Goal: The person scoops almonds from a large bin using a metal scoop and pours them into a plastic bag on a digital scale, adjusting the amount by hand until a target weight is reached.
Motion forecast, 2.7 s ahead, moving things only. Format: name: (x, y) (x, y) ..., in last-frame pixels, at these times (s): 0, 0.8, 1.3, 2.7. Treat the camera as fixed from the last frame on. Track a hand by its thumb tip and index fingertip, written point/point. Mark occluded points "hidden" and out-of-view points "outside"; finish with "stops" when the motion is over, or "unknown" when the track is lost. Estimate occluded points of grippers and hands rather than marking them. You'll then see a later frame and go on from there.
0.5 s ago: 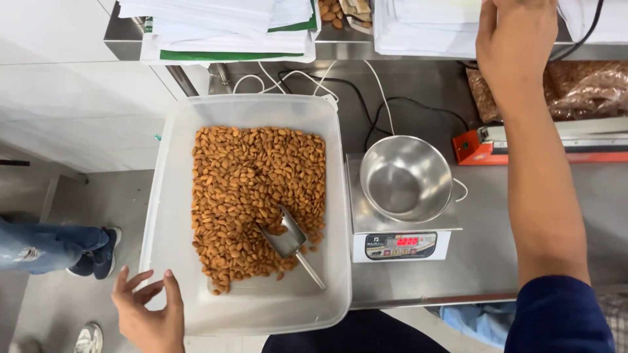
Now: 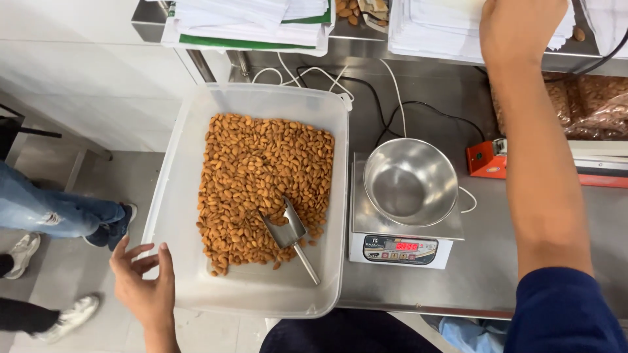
clear plastic bag: hidden (359, 140) (259, 277) outside
left hand: (164, 245)/(127, 236) (214, 242)/(219, 230) (222, 235)/(243, 225) outside
right hand: (512, 2)/(508, 9) (348, 217)/(340, 219) (295, 326)/(295, 336) outside

